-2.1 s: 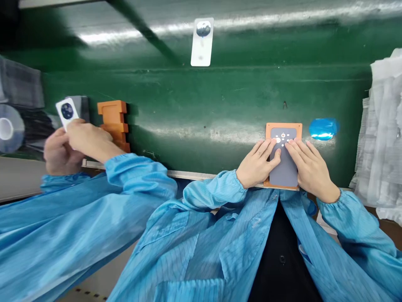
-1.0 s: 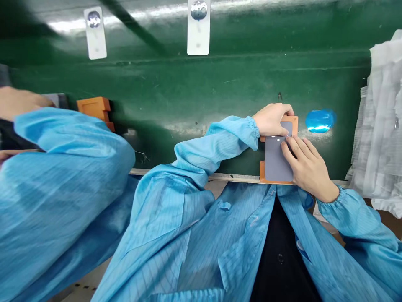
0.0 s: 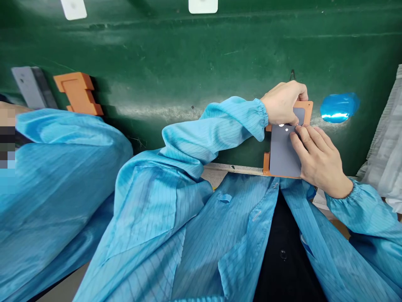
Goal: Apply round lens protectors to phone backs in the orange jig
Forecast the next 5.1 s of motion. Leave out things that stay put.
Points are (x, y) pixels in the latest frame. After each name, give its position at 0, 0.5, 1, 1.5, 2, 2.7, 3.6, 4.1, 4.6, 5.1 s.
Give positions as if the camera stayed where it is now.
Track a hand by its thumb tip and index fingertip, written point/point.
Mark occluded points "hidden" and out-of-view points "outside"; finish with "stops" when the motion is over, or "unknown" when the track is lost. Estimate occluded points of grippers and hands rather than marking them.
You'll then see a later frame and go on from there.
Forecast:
white phone back with grey inner side: (287, 144) (287, 139) (337, 106) (328, 107) (329, 106) (326, 117) (320, 123) (353, 151) (361, 162) (369, 157)
left hand: (296, 124)/(302, 108) (297, 115)/(305, 100) (305, 122)/(298, 106) (305, 121)/(308, 101) (305, 122)/(309, 101) (307, 112)/(310, 106) (314, 105)/(320, 81) (385, 195)/(401, 206) outside outside
right hand: (294, 154)/(287, 131) (302, 154)/(290, 132) (331, 122)/(329, 120) (332, 130)/(332, 129) (312, 123)/(318, 124) (314, 132)/(309, 114) (307, 125)/(318, 115) (379, 168)/(395, 176) unknown

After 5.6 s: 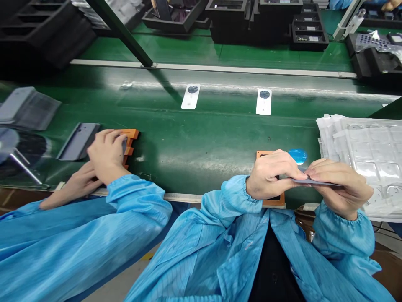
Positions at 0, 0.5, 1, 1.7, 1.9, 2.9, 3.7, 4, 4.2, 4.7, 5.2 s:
white phone back with grey inner side: (315, 182) (329, 183) (301, 155) (309, 98) (322, 92) stops
white phone back with grey inner side: (264, 102) (264, 102) (264, 102) (264, 102) (264, 102) (258, 113) (272, 120) (273, 117) (272, 111) (265, 109) (232, 119)
left hand: (310, 189)/(305, 184) (315, 186)/(313, 185) (305, 153)/(297, 153) (264, 119)/(261, 123) (264, 124)/(263, 126) (262, 122)/(264, 118) (262, 123)/(258, 124) (262, 124)/(259, 124) (261, 121)/(257, 120) (266, 123)/(260, 119) (267, 123)/(265, 121)
right hand: (307, 183)/(315, 178) (325, 188)/(332, 184) (309, 148)/(310, 148) (296, 108)/(296, 112) (282, 111)/(284, 115) (273, 120)/(270, 120) outside outside outside unknown

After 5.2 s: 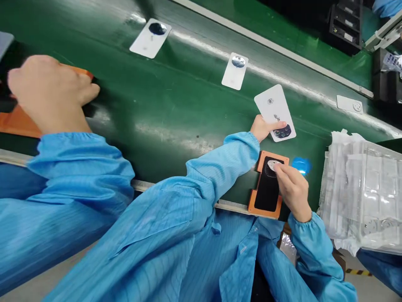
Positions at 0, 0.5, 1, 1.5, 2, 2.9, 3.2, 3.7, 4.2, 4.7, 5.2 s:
white phone back with grey inner side: (275, 112) (279, 110) (310, 115) (318, 131) (321, 134) (290, 149) (272, 183) (270, 184) (268, 186) (269, 185) (263, 185)
left hand: (289, 124)/(282, 119) (288, 109)/(287, 114) (328, 126)/(317, 129) (334, 134)/(329, 140) (337, 141)/(334, 141) (299, 163)/(297, 153) (267, 184)/(278, 179) (264, 187)/(273, 179) (264, 186)/(268, 177) (264, 179)/(270, 174) (258, 180)/(268, 174)
right hand: (281, 175)/(273, 168) (273, 179)/(269, 170) (317, 160)/(318, 156) (329, 147)/(324, 149) (332, 146)/(328, 148) (317, 182)/(319, 176) (295, 193)/(288, 185) (292, 194)/(285, 187) (291, 191)/(283, 182) (292, 189)/(283, 180) (280, 183)/(275, 170)

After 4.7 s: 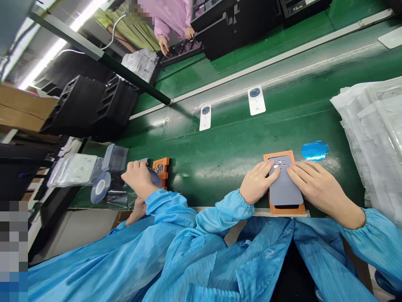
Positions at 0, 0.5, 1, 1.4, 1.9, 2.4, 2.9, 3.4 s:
white phone back with grey inner side: (285, 181) (284, 184) (285, 183) (288, 181) (353, 165) (352, 124) (341, 71) (341, 71)
white phone back with grey inner side: (256, 100) (256, 100) (256, 100) (256, 100) (256, 100) (256, 100) (256, 100) (291, 88)
left hand: (272, 178)/(277, 171) (271, 180)/(279, 171) (272, 195)/(281, 178) (273, 186)/(268, 162) (310, 190)/(300, 189) (295, 151)/(288, 152) (274, 129)/(274, 133) (276, 128)/(276, 131)
right hand: (298, 178)/(287, 172) (291, 176)/(281, 165) (298, 191)/(283, 174) (307, 192)/(289, 185) (328, 182)/(320, 166) (308, 139)/(320, 134) (279, 98)/(293, 93) (271, 105)/(295, 80)

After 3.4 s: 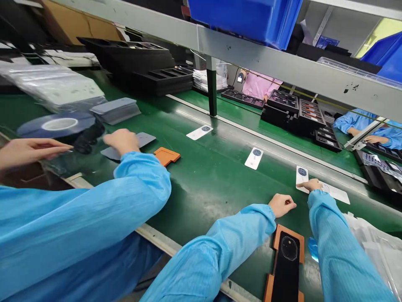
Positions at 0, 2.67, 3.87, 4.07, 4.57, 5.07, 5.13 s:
white phone back with grey inner side: (302, 178) hidden (284, 206) (295, 212) (298, 216) (305, 220) (305, 221)
round lens protector: hidden (319, 270) (290, 246) stops
right hand: (292, 183)/(314, 179) (337, 280)/(326, 267) (295, 257)/(290, 248) (302, 234)/(300, 232) (301, 221)/(299, 223) stops

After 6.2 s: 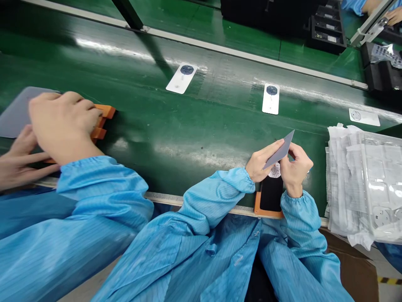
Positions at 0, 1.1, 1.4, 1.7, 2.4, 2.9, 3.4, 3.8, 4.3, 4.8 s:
white phone back with grey inner side: (280, 149) (266, 130) (281, 179) (280, 182) (275, 185) (275, 186) (300, 185) (344, 188) (386, 224) (304, 143)
left hand: (278, 160)/(285, 141) (264, 130)/(266, 132) (275, 180)/(286, 171) (268, 184)/(281, 177) (264, 182)/(270, 175) (259, 191)/(269, 181) (279, 178)/(277, 171) (316, 194)/(305, 191) (348, 220)/(348, 220) (279, 137)/(276, 140)
right hand: (285, 147)/(280, 145) (314, 169)/(314, 173) (312, 184)/(310, 173) (295, 190)/(284, 180) (285, 185)/(276, 173) (285, 192)/(276, 177) (312, 196)/(302, 185) (327, 196)/(319, 189) (344, 206)/(324, 193) (297, 145)/(297, 145)

